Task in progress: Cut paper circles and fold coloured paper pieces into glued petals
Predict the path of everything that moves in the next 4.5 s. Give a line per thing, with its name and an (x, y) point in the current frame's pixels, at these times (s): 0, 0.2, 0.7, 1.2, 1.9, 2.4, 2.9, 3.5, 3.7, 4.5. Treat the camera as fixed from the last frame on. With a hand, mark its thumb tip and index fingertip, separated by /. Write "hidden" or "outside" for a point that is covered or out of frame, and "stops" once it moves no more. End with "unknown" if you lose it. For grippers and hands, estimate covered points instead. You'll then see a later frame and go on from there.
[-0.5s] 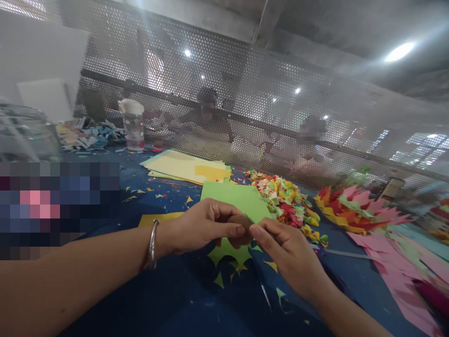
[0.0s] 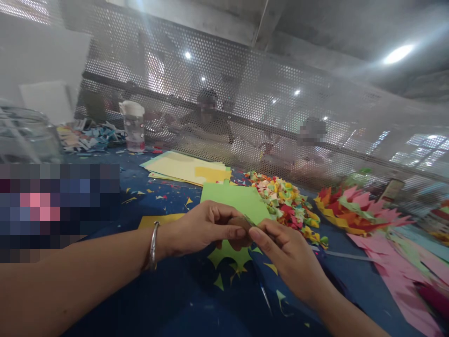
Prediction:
small thread snips: (255, 227) (255, 227) (255, 227) (257, 227) (265, 223) (265, 222) (259, 228) (271, 223) (268, 226) (258, 230)
large brown cardboard disc: (239, 232) (239, 232) (240, 231) (241, 231) (241, 232) (237, 230) (236, 224) (241, 218) (242, 219) (238, 227)
left hand: (249, 233)/(244, 243) (248, 232)/(245, 240) (249, 233)/(245, 241) (250, 233)/(247, 240) (251, 234)/(251, 240) (250, 231)/(242, 226) (246, 218)/(237, 224) (249, 213)/(234, 205) (252, 215)/(235, 209) (247, 222)/(232, 217)
right hand: (251, 228)/(266, 251) (252, 229)/(264, 251) (253, 229)/(262, 252) (254, 230)/(263, 252) (259, 224)/(275, 247) (257, 220)/(271, 240) (251, 232)/(266, 247) (262, 223)/(277, 240) (259, 225)/(273, 243) (250, 228)/(270, 248)

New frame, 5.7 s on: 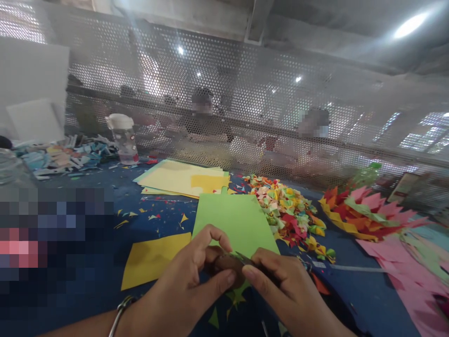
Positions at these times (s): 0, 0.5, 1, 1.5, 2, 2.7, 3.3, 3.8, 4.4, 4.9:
small thread snips: (251, 265) (251, 266) (258, 253) (256, 260) (260, 265) (269, 252) (267, 254) (267, 250) (268, 248) (270, 243)
large brown cardboard disc: (229, 269) (230, 270) (226, 296) (229, 327) (224, 327) (204, 324) stops
green paper sheet with cut edge: (233, 227) (233, 227) (233, 227) (233, 227) (233, 227) (233, 227) (230, 232) (230, 233) (226, 219) (199, 187)
left hand: (239, 272)/(227, 259) (240, 272)/(227, 258) (230, 309)/(235, 291) outside outside/(231, 329) (200, 223)/(196, 211) (212, 224)/(203, 196) (213, 217)/(205, 192) (210, 193)/(209, 192) (187, 178)/(184, 177)
right hand: (243, 267)/(266, 289) (243, 266)/(266, 291) (251, 255)/(272, 277) (244, 265)/(263, 281) (245, 270)/(265, 283) (255, 256)/(272, 272) (252, 258)/(270, 272) (252, 253)/(271, 267) (254, 251)/(277, 270) (257, 246)/(277, 262)

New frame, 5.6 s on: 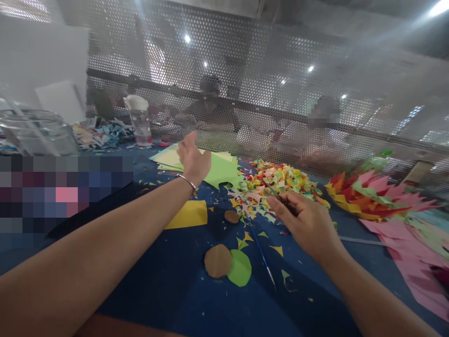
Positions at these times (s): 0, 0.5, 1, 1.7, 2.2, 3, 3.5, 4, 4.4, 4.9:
small thread snips: (282, 201) (280, 203) (284, 210) (264, 226) (261, 232) (262, 230) (264, 228) stops
green paper sheet with cut edge: (217, 169) (217, 169) (217, 169) (217, 169) (217, 169) (217, 169) (219, 167) (229, 159) (231, 139) (224, 158)
yellow paper sheet with cut edge: (222, 165) (222, 165) (222, 165) (222, 165) (222, 165) (222, 165) (222, 165) (222, 165) (222, 165) (229, 174)
right hand: (268, 200)/(284, 216) (265, 203)/(284, 217) (262, 204)/(282, 219) (257, 229)/(269, 235) (264, 237)/(266, 241) (266, 234)/(269, 237) (264, 233)/(269, 236) (266, 230)/(271, 234) stops

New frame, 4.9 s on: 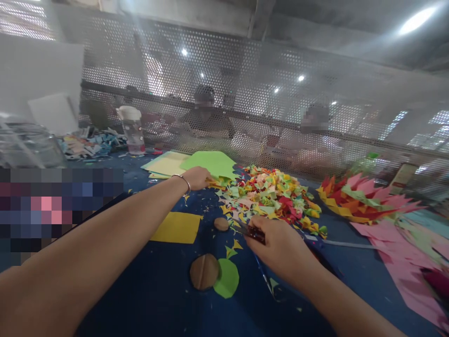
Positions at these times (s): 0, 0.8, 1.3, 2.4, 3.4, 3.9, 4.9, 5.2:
small thread snips: (251, 232) (263, 199) (280, 198) (232, 224) (257, 211) (255, 213) (256, 218) (248, 218)
yellow paper sheet with cut edge: (217, 182) (238, 193) (244, 184) (207, 169) (231, 185) (241, 191) stops
small brown cardboard disc: (221, 225) (221, 225) (221, 225) hidden (239, 211) (237, 211) stops
left hand: (213, 185)/(212, 180) (240, 210)/(252, 203) (212, 178)/(199, 161) (214, 179)/(214, 187) unknown
right hand: (253, 238)/(259, 242) (255, 198)/(255, 215) (264, 196)/(269, 207) (233, 228)/(228, 229) (245, 210)/(253, 228) (245, 214)/(256, 228) (244, 216)/(245, 205) (240, 222)/(240, 207)

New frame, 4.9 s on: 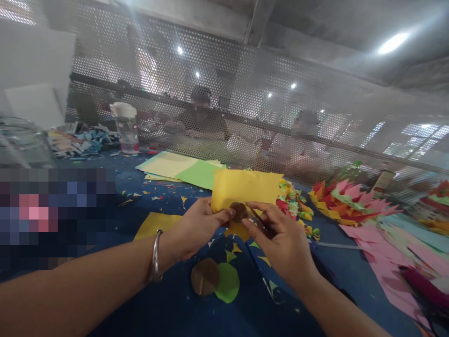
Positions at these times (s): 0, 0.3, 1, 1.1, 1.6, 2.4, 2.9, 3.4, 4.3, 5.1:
small thread snips: (259, 223) (251, 222) (251, 224) (255, 224) (264, 216) (251, 212) (250, 214) (254, 213) (252, 215) (251, 214)
yellow paper sheet with cut edge: (246, 193) (247, 195) (243, 194) (243, 193) (248, 191) (229, 178) (225, 174) (235, 180) (257, 187) (270, 195)
small brown cardboard disc: (238, 212) (236, 215) (234, 216) (235, 214) (238, 214) (227, 200) (228, 199) (237, 208) stops
left hand: (245, 215)/(244, 213) (246, 219)/(248, 215) (247, 217)/(247, 213) (245, 214)/(244, 210) (245, 216)/(243, 210) (236, 200)/(233, 197) (238, 199)/(233, 196) (246, 207)/(243, 204) (246, 210)/(245, 202) (248, 210)/(230, 200)
right hand: (247, 220)/(247, 209) (243, 226)/(242, 212) (243, 226)/(243, 213) (245, 223)/(245, 214) (248, 217)/(260, 234) (250, 213)/(256, 233) (247, 216)/(254, 236) (250, 214)/(260, 236) (250, 215)/(257, 241) (253, 216)/(255, 231)

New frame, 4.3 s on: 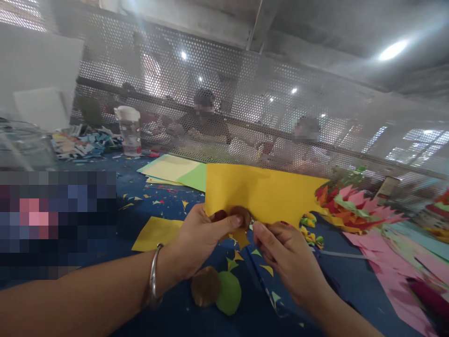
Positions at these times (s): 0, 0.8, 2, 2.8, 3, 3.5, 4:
yellow paper sheet with cut edge: (261, 195) (274, 203) (250, 194) (257, 202) (257, 203) (257, 203) (259, 208)
left hand: (249, 218)/(248, 210) (251, 218)/(233, 207) (239, 216)/(229, 219) (251, 227)/(241, 229) (251, 226)/(243, 223) (254, 227)/(247, 224) (250, 225)/(242, 223)
right hand: (254, 223)/(260, 250) (257, 224)/(258, 239) (253, 221)/(255, 247) (252, 222)/(257, 249) (252, 222)/(258, 249) (252, 222)/(259, 248) (254, 223)/(262, 249)

